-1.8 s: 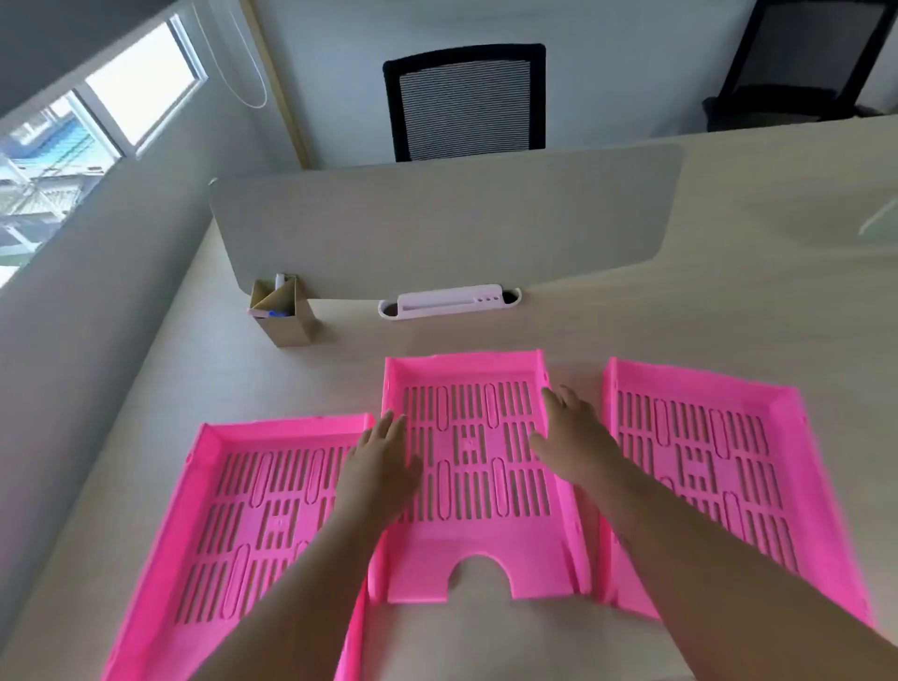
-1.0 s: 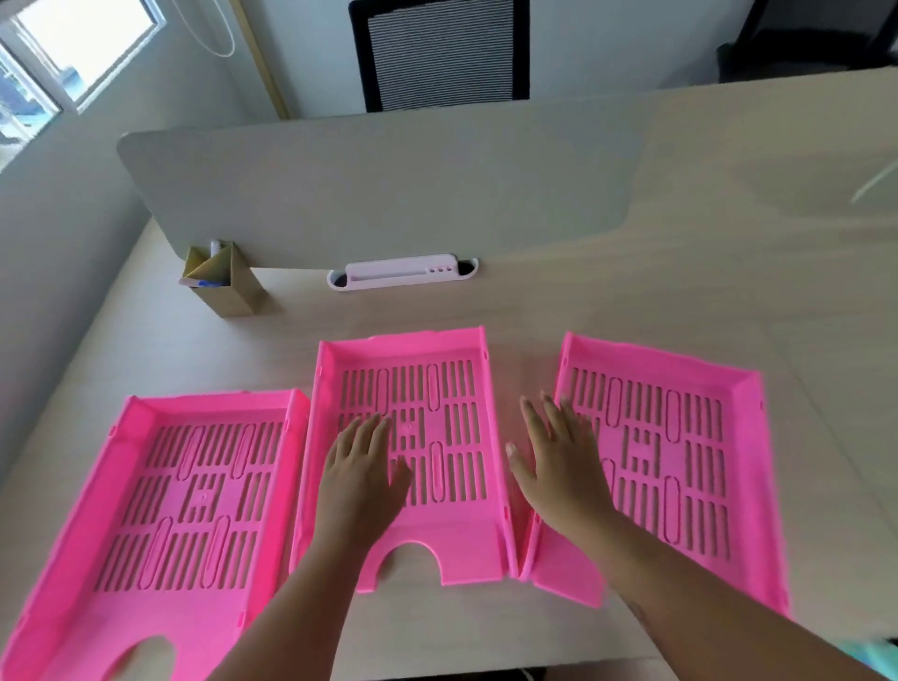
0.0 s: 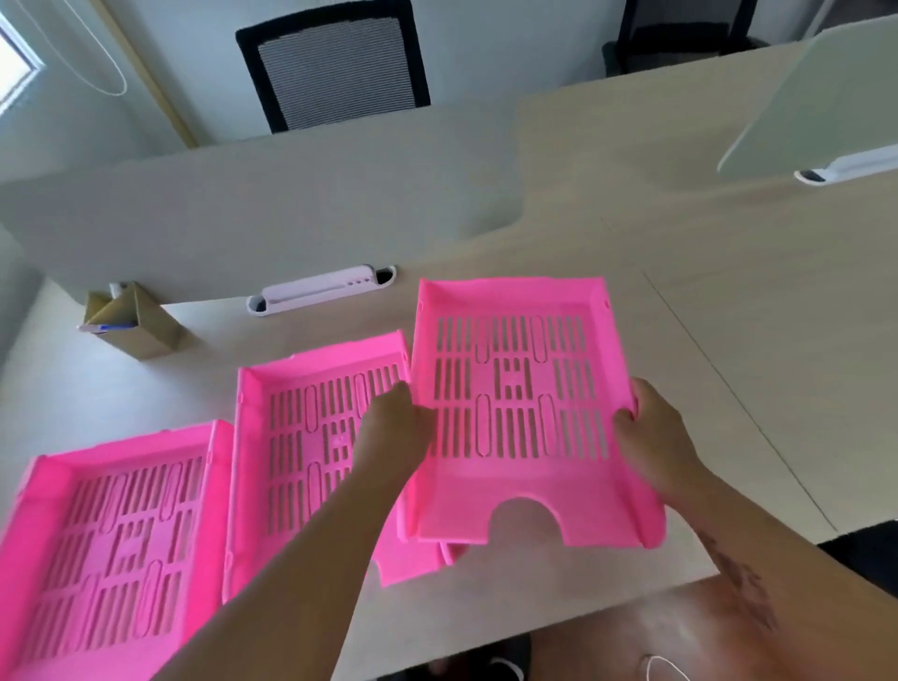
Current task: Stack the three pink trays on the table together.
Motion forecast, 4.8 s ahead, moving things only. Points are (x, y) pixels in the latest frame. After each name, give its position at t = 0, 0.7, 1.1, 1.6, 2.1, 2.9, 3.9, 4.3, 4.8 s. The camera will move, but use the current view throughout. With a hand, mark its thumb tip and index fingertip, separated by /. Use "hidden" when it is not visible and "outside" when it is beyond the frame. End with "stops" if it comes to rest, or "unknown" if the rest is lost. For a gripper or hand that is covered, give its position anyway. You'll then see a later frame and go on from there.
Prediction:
pink plastic letter tray: (330, 449) (330, 449) (330, 449) (330, 449) (330, 449) (330, 449) (330, 449) (330, 449) (337, 482)
pink plastic letter tray: (516, 400) (318, 446) (324, 440) (325, 447) stops
pink plastic letter tray: (119, 562) (119, 562) (119, 562) (119, 562) (119, 562) (85, 579) (304, 426) (314, 415) (304, 414)
left hand: (415, 408)/(414, 411) (198, 488)/(209, 493) (212, 472)/(222, 479) (141, 499)/(132, 494) outside outside (140, 514)/(165, 523) (166, 498)/(185, 496) (212, 561)/(225, 530)
right hand: (624, 412)/(612, 395) (416, 434)/(424, 409) (419, 427)/(429, 406) (303, 424)/(319, 377) (80, 567)/(93, 505) (158, 581)/(186, 524) (396, 424)/(390, 391) (410, 403)/(411, 367) (403, 493)/(403, 467)

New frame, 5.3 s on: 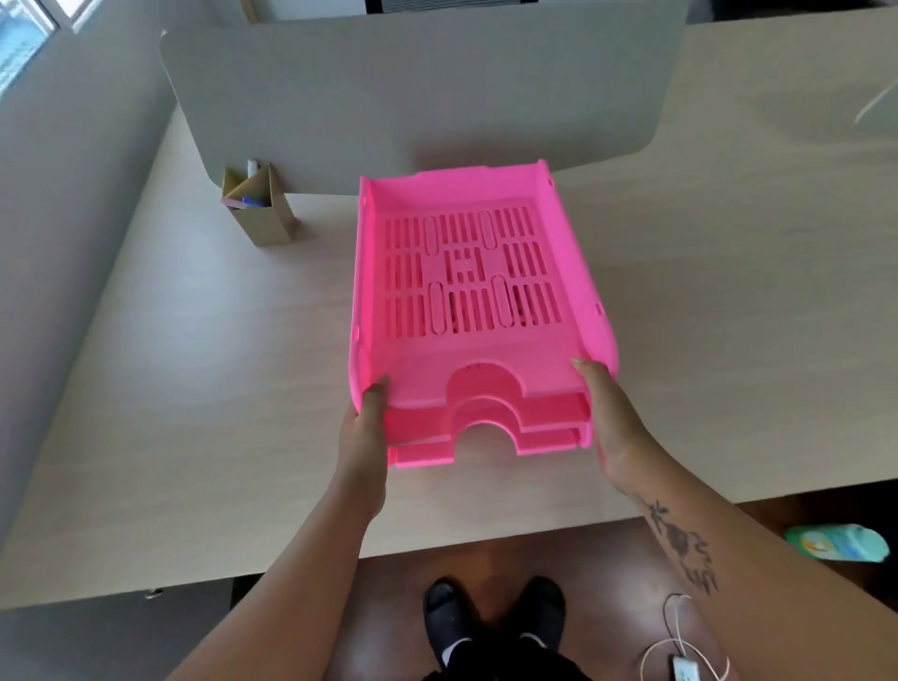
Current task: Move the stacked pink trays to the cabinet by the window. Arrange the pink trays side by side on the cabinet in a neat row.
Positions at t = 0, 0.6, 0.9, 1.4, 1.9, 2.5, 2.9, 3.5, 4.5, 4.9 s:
pink plastic letter tray: (477, 362) (422, 324) (332, 413) outside hidden hidden hidden hidden hidden hidden
pink plastic letter tray: (473, 327) (405, 284) (290, 386) outside hidden hidden hidden hidden hidden hidden
pink plastic letter tray: (467, 286) (387, 230) (248, 353) hidden hidden hidden hidden hidden hidden hidden
left hand: (388, 382)/(402, 380) (327, 374)/(343, 368) (256, 606)/(265, 555) unknown
right hand: (569, 356)/(551, 365) (534, 265)/(498, 283) (452, 302)/(418, 333) unknown

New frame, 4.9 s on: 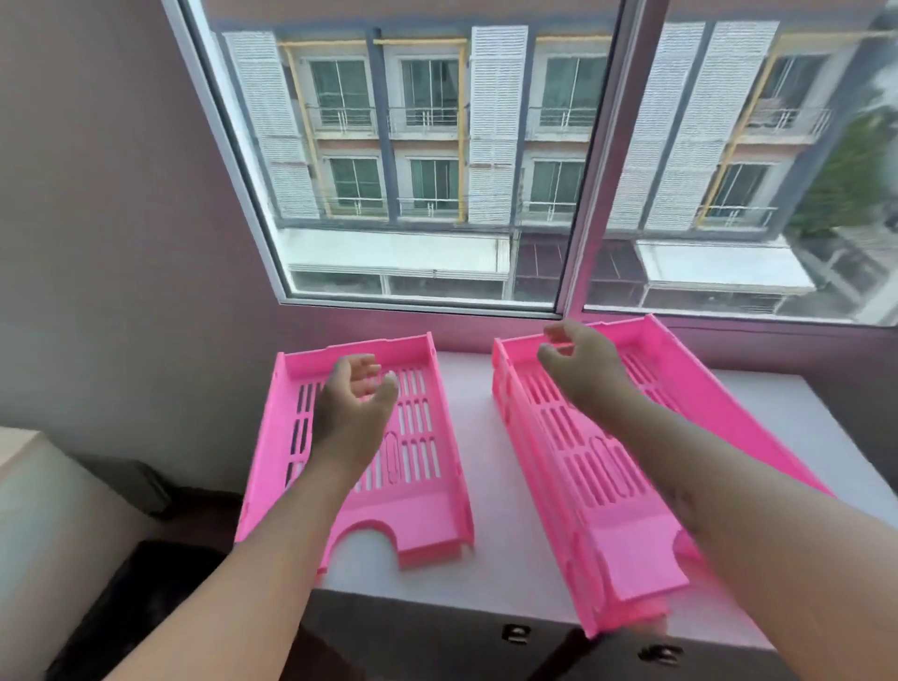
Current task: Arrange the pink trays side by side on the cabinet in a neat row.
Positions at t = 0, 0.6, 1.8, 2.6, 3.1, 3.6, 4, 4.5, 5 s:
pink plastic letter tray: (615, 484) (615, 484) (615, 484) (615, 484) (582, 445) (568, 428) stops
pink plastic letter tray: (631, 435) (625, 437) (768, 440) (781, 475) (779, 472) (755, 446) stops
left hand: (390, 376)/(379, 359) (545, 438)/(552, 436) (673, 392)/(683, 400) (734, 464)/(685, 412) (736, 464)/(696, 411) (715, 436)/(677, 392) (738, 484)/(687, 422) (721, 490)/(688, 431) (727, 473)/(665, 428)
right hand: (544, 347)/(545, 330) (750, 439)/(727, 406) outside outside (818, 509)/(802, 463) (775, 458)/(762, 424) (778, 464)/(770, 428) (797, 524)/(773, 486) (793, 502)/(765, 471)

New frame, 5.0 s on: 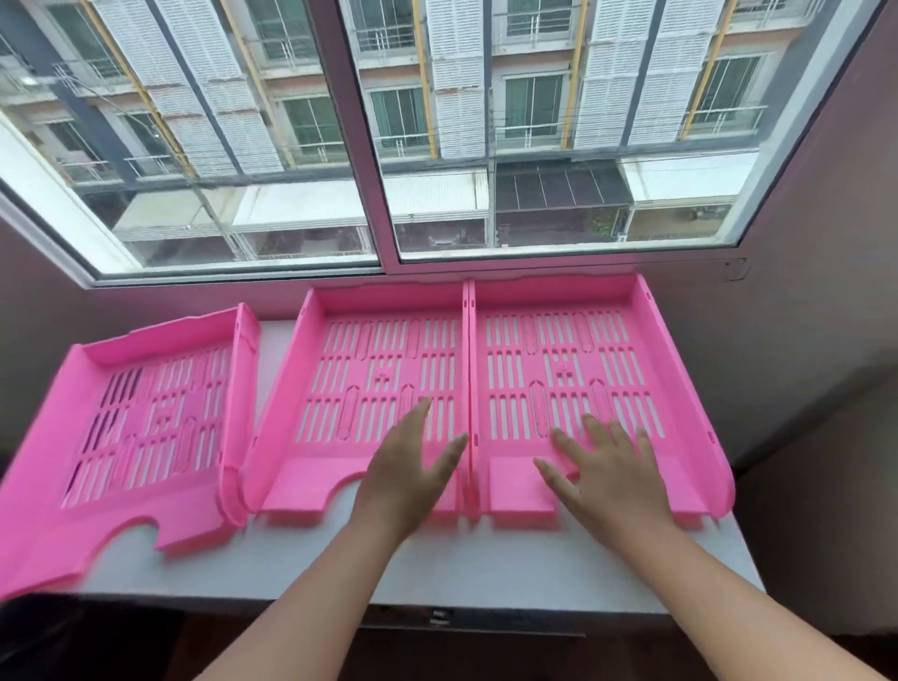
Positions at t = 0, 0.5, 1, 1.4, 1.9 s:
pink plastic letter tray: (147, 438) (133, 440) (175, 397) stops
left hand: (468, 436)/(430, 390) (267, 454)/(215, 412) (260, 453)/(233, 408) (256, 455)/(238, 406) (264, 470)/(231, 423)
right hand: (542, 456)/(552, 419) (438, 453)/(481, 405) (445, 454)/(474, 411) (425, 472)/(475, 423) (430, 503)/(486, 438)

